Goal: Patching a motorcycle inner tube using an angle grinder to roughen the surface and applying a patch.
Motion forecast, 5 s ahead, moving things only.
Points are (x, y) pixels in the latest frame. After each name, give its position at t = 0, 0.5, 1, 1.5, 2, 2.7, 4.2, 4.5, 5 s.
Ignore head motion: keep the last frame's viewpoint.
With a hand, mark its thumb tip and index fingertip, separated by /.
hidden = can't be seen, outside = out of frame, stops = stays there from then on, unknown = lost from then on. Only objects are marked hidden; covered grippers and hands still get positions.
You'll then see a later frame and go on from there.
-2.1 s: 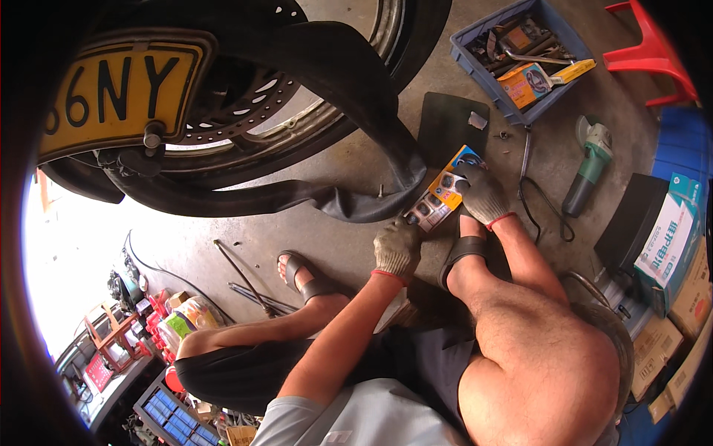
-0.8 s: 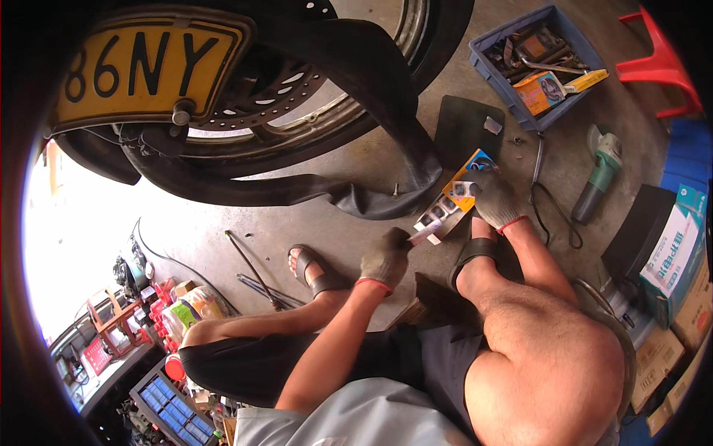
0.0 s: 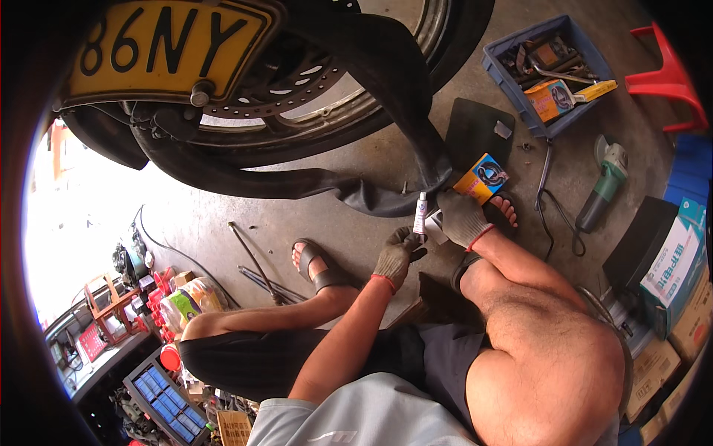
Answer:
white glue tube: (420, 216) (420, 217) (441, 236) (447, 216) (449, 217) (450, 215) (451, 215) (451, 215) (460, 207)
small white glue cap: (423, 196) (426, 196) (428, 215) (430, 236) (428, 234) (425, 232) hidden hidden (402, 238)
left hand: (415, 231)/(420, 231) (415, 234)/(418, 233) (431, 237)/(432, 234) (436, 239)/(436, 235) (428, 234)/(431, 243) (424, 228)/(427, 231) (417, 223)/(427, 238) (418, 224)/(426, 238) (397, 235)/(392, 235)
right hand: (444, 213)/(444, 205) (455, 207)/(457, 203) (449, 240)/(441, 225) (448, 210)/(447, 211) (453, 210)/(454, 212) (456, 208)/(458, 209) (459, 205)/(458, 207) (461, 201)/(455, 200) (472, 195)/(466, 195)

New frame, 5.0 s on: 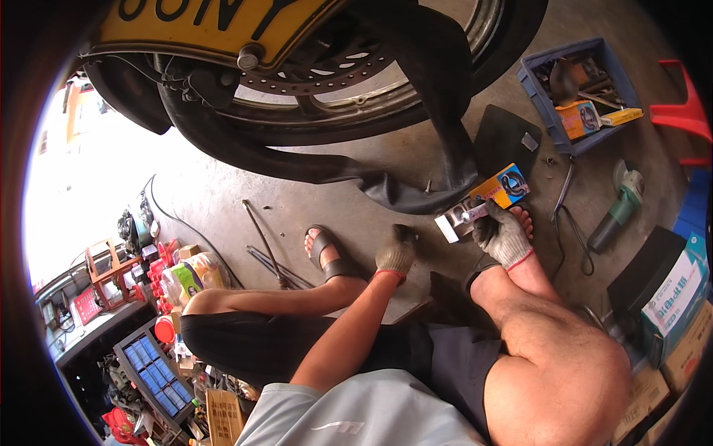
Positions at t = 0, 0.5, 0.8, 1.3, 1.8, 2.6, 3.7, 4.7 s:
white glue tube: (478, 212) (486, 207) (489, 204) (497, 189) (481, 165) (426, 189) (410, 202) (400, 200)
black rubber inner tube: (412, 201) (412, 201) (406, 201) (406, 200) (392, 189) (375, 188) stops
left hand: (410, 232)/(405, 233) (371, 198)/(377, 200) (364, 201)/(375, 196) (377, 204)/(389, 201) (364, 193)/(383, 181) (356, 198)/(371, 189) (356, 198)/(371, 191) (360, 199)/(374, 194)
right hand: (491, 202)/(484, 201) (499, 198)/(492, 197) (501, 194)/(491, 192) (510, 179)/(497, 178) (504, 152)/(488, 152) (428, 189)/(421, 176) (407, 202)/(404, 189) (395, 205)/(395, 190)

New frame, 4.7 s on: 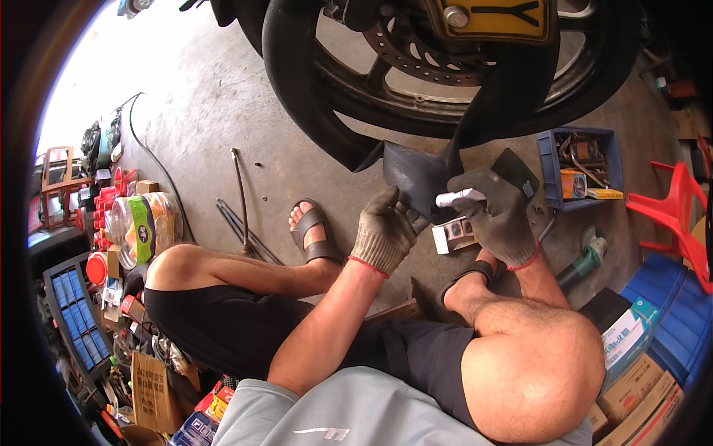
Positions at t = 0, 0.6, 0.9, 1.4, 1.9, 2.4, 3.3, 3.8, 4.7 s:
white glue tube: (459, 197) (450, 205) (448, 205) (448, 206) (452, 204) (456, 197) (450, 204) (453, 196) (474, 188)
left hand: (394, 185)/(407, 185) (395, 187)/(415, 185) (398, 187)/(418, 185) (400, 187)/(421, 187) (401, 189)/(421, 187) (404, 189)/(425, 189) (405, 191)/(430, 190) (406, 192)/(432, 191) (400, 190)/(421, 186)
right hand: (453, 200)/(456, 187) (448, 205)/(450, 192) (447, 207)/(450, 195) (445, 207)/(448, 193) (449, 206)/(451, 192) (450, 203)/(452, 190) (448, 202)/(450, 191) (448, 201)/(452, 188) (470, 191)/(474, 178)

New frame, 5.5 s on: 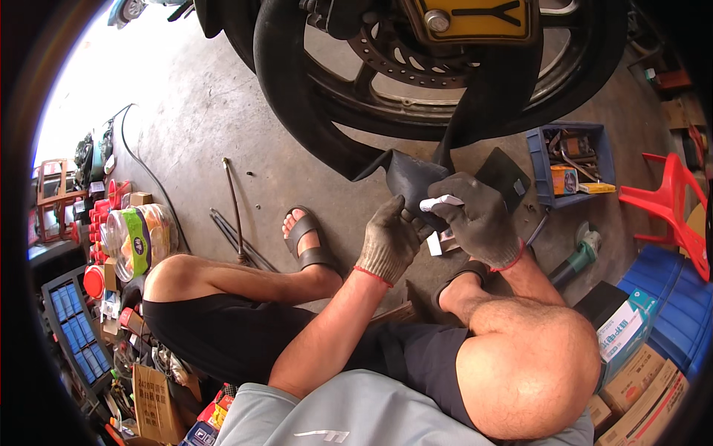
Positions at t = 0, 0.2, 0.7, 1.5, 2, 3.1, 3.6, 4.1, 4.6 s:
white glue tube: (440, 202) (450, 206) (457, 210) (458, 211) (444, 205) (465, 193) (461, 195) (474, 192) (483, 210)
black rubber inner tube: (416, 182) (419, 184) (418, 186) (420, 184) (419, 182) (423, 186) (420, 186) (412, 182) (415, 197)
left hand: (398, 195)/(421, 192) (398, 194)/(421, 193) (391, 194)/(412, 191) (393, 193)/(413, 190) (397, 196)/(418, 195) (397, 195)/(417, 192) (390, 195)/(408, 192) (380, 186)/(395, 184) (376, 198)/(385, 192)
right hand: (437, 209)/(442, 197) (443, 210)/(447, 197) (454, 212)/(455, 200) (455, 216)/(457, 203) (442, 209)/(445, 196) (459, 196)/(466, 182) (458, 198)/(462, 186) (478, 191)/(477, 188) (499, 208)/(492, 206)

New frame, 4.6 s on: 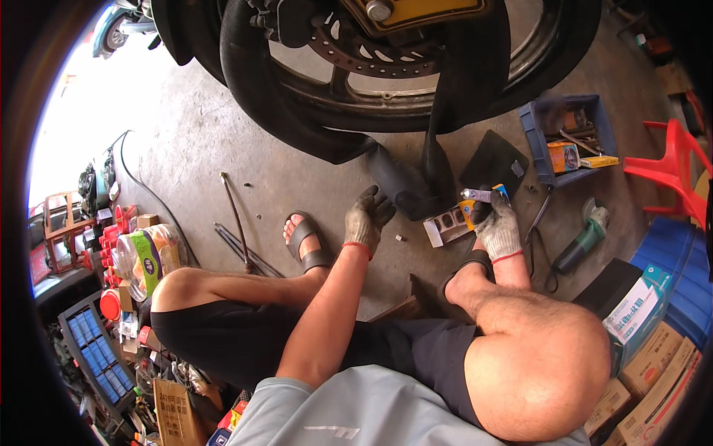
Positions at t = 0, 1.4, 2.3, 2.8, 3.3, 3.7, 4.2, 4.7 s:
orange and blue patch kit box: (465, 215) (465, 215) (465, 215) (465, 215) (465, 215) (478, 214) stops
white glue tube: (479, 195) (462, 214) (469, 215) (466, 215) (467, 215) (481, 212) (463, 224) (440, 235)
small white glue cap: (399, 237) (438, 227) (444, 227) (441, 228) (444, 227) (463, 223) hidden hidden
left hand: (369, 195)/(378, 188) (435, 219)/(440, 222) (442, 229)/(441, 231) (441, 225)/(443, 231) (441, 227)/(442, 233) (440, 245)/(440, 235) (433, 253)/(433, 247) (429, 250)/(434, 244)
right hand: (495, 192)/(487, 190) (479, 204)/(476, 203) (475, 209)/(471, 210) (476, 209)/(471, 206) (475, 209)/(471, 208) (487, 207)/(485, 202) (460, 221)/(460, 214) (446, 234)/(444, 227)

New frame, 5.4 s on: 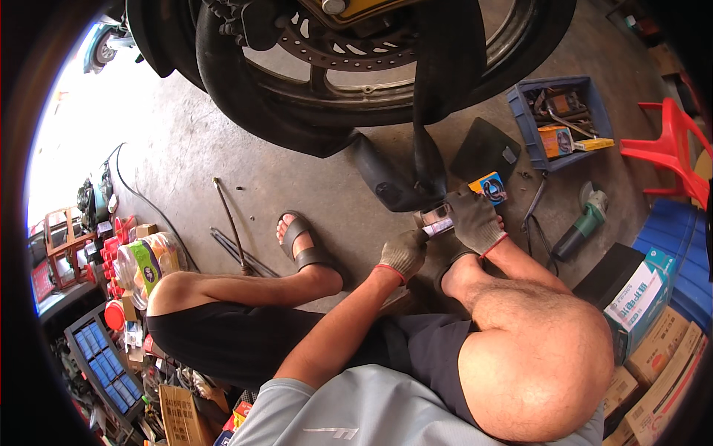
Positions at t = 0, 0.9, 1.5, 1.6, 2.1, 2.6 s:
orange and blue patch kit box: (469, 196) (469, 197) (468, 200) (466, 199) (465, 204) (457, 210)
left hand: (422, 243)/(426, 236) (427, 247)/(430, 232) (423, 239)/(430, 222) stops
right hand: (455, 210)/(454, 203) (453, 214)/(450, 212) (457, 221)/(450, 216) (459, 217)/(453, 212) (495, 187)/(503, 176) (482, 191)/(487, 184)

